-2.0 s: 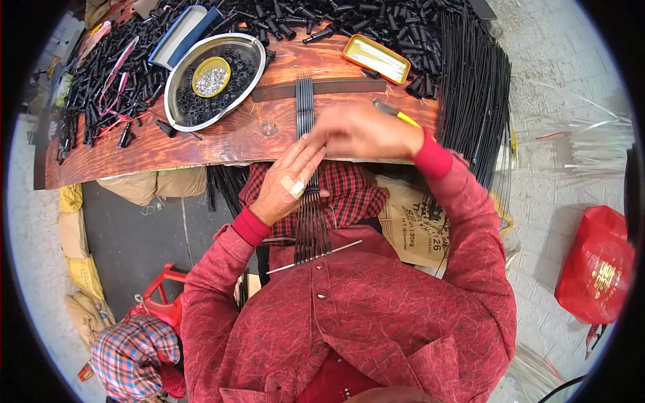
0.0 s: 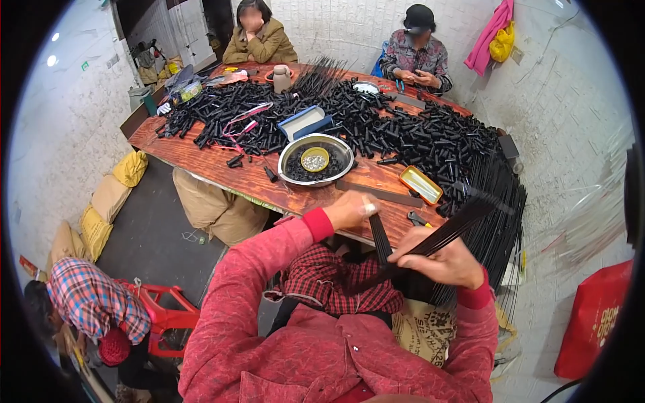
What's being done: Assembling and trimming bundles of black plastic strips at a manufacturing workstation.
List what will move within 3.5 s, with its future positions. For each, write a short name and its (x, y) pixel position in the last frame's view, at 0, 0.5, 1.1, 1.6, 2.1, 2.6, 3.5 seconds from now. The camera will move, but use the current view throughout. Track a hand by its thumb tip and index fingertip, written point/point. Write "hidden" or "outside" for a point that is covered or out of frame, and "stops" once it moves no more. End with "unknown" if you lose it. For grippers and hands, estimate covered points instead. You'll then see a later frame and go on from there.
bundle of thin black ribs: (408, 260) (382, 264) (367, 253) (365, 264) (371, 231) (386, 229) (385, 282)
left hand: (369, 217)/(378, 209) (354, 311)/(357, 311) (350, 304)/(356, 301) (343, 308)/(358, 307) (346, 301)/(358, 298) (357, 305)/(362, 303) (324, 307)/(327, 307)
right hand: (402, 262)/(398, 259) (387, 243)/(389, 243) (369, 214)/(390, 219) (373, 214)/(375, 220) (377, 197)/(377, 187) (386, 206)/(383, 207) (356, 296)/(359, 278)

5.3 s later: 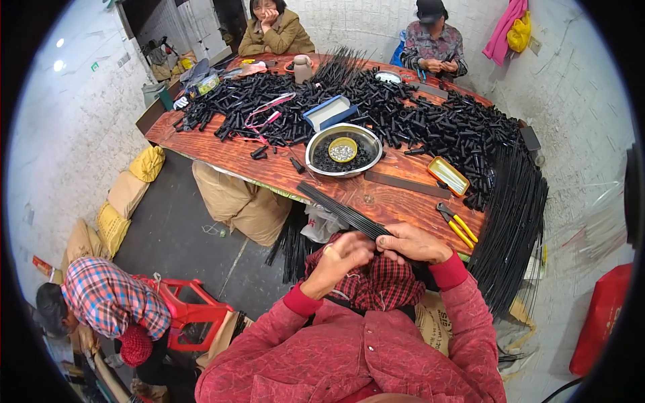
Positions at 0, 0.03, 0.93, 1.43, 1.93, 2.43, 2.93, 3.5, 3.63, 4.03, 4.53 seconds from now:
bundle of thin black ribs: (365, 225) (363, 224) (385, 212) (385, 213) (398, 213) (405, 211) (384, 310) (383, 315) (381, 316) (380, 309) (383, 315)
left hand: (365, 253)/(368, 243) (363, 244)/(366, 231) (397, 195)/(401, 198) (397, 186)/(401, 190) (407, 193)/(412, 196) (399, 180)/(419, 192) (407, 225)/(413, 228) (408, 242)/(415, 244) (405, 241)/(414, 243) (402, 236)/(407, 235) (402, 243)/(408, 245)
right hand: (379, 241)/(383, 252) (377, 238)/(380, 249) (380, 229)/(372, 230) (387, 223)/(386, 208) (403, 173)/(408, 186) (411, 172)/(406, 176) (449, 291)/(434, 265) (422, 230)/(424, 236) (423, 232)/(422, 236) (418, 241)/(415, 239) (387, 259)/(379, 251)

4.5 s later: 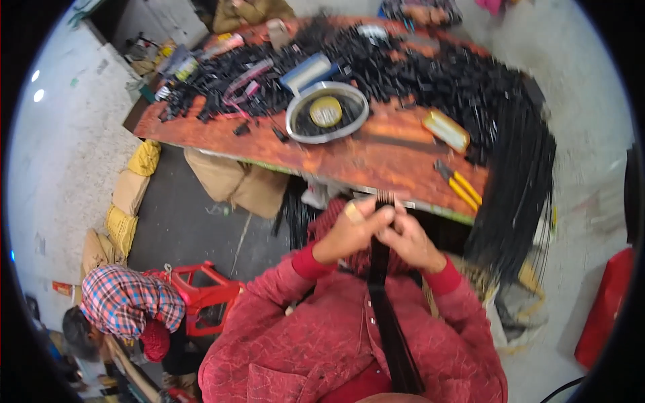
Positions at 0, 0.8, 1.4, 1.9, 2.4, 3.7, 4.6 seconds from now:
bundle of thin black ribs: (377, 290) (381, 288) (382, 289) (382, 286) (382, 285) (395, 247) (393, 270)
left hand: (392, 210)/(400, 212) (370, 184)/(382, 182) (376, 189)/(384, 180) (374, 189)/(381, 179) (376, 188)/(383, 179) (365, 88)/(365, 85) (393, 109)/(391, 105)
right hand: (378, 228)/(370, 219) (376, 216)/(365, 216) (385, 210)/(365, 215) (381, 211)/(371, 205) (381, 204)/(372, 200) (399, 184)/(393, 191) (399, 197)/(394, 202)

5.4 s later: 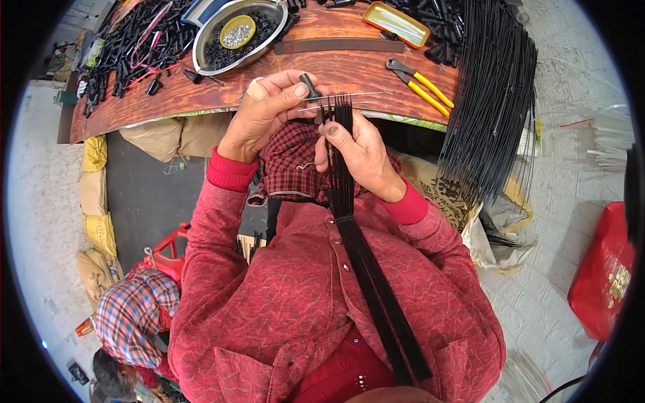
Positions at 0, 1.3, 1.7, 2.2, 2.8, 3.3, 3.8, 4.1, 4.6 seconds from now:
bundle of thin black ribs: (347, 224) (345, 225) (345, 225) (344, 224) (345, 223) (346, 223) (344, 221) (340, 226) (329, 220)
short black plastic sleeve: (310, 87) (306, 92) (306, 93) (304, 94) (307, 94) (304, 97) (301, 95) (321, 113) (283, 100)
left hand: (301, 84)/(315, 78) (299, 94)/(315, 86) (299, 92)/(312, 91) (297, 90)/(306, 92) (299, 91)/(312, 92) (290, 104)/(308, 93) (300, 112)/(304, 91) (306, 116)/(301, 95) (281, 116)/(285, 94)
right hand: (331, 121)/(319, 126) (328, 119)/(317, 124) (327, 119)/(316, 125) (324, 119)/(313, 124) (323, 120)/(311, 124) (317, 122)/(308, 125) (314, 121)/(307, 124) (314, 121)/(310, 129) (295, 117)/(290, 122)

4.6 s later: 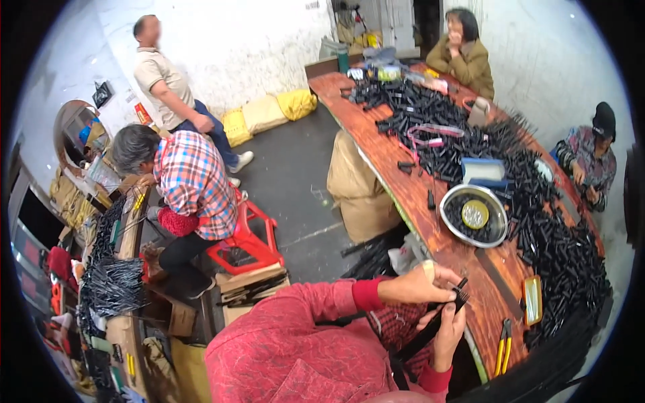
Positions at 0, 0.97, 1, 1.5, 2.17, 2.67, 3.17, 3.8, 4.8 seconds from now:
bundle of thin black ribs: (397, 361) (406, 369) (406, 370) (409, 367) (415, 367) (424, 363) (416, 366) (403, 370) (406, 373)
short black plastic sleeve: (461, 288) (454, 290) (454, 291) (457, 292) (472, 297) (478, 300) (478, 307) (470, 313) (469, 293)
black plastic tube cap: hidden hidden hidden hidden hidden hidden (517, 260) (479, 265) (478, 274)
left hand: (453, 295)/(463, 286) (446, 298)/(457, 291) (446, 299)/(456, 291) (450, 300)/(461, 292) (466, 296)/(477, 292) (521, 257)/(523, 250) (513, 261)/(521, 257) (477, 284)/(475, 287) (475, 288)/(487, 280)
right hand: (455, 302)/(444, 298) (456, 310)/(436, 308) (455, 311)/(435, 309) (461, 310)/(450, 294) (468, 311)/(459, 300) (475, 312)/(465, 309) (474, 317)/(468, 312) (466, 322)/(461, 314) (460, 314)/(453, 304)

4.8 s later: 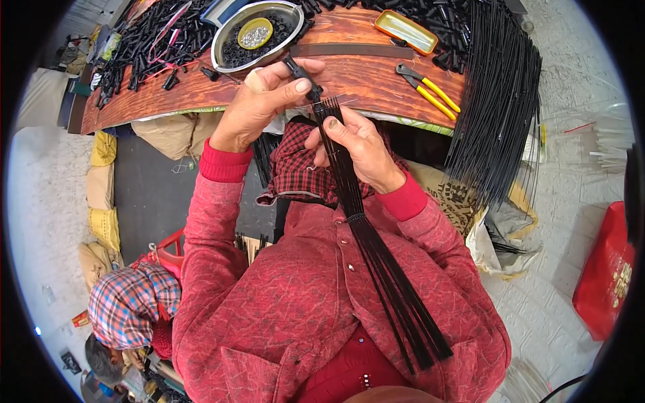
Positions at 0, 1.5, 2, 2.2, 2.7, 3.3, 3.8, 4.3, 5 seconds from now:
bundle of thin black ribs: (357, 221) (356, 220) (356, 220) (357, 219) (358, 219) (359, 217) (359, 217) (330, 113) (304, 99)
short black plastic sleeve: (313, 92) (311, 101) (312, 102) (312, 103) (310, 106) (306, 112) (310, 108) (326, 36) hidden
black plastic tube cap: (295, 69) (300, 76) (303, 78) (302, 81) (298, 82) (291, 90) (297, 83) (324, 14) (288, 26)
left hand: (307, 82)/(319, 61) (306, 88)/(314, 61) (307, 93)/(316, 64) (307, 97)/(315, 68) (300, 97)/(309, 71) (298, 120)/(300, 73) (303, 111)/(312, 72) (328, 111)/(294, 50) (297, 49)/(300, 42)
right hand: (330, 117)/(315, 117) (323, 119)/(308, 117) (327, 117)/(312, 118) (325, 118)/(310, 121) (324, 120)/(310, 126) (320, 125)/(303, 131) (324, 118)/(305, 119) (323, 48)/(323, 32) (301, 62)/(305, 38)

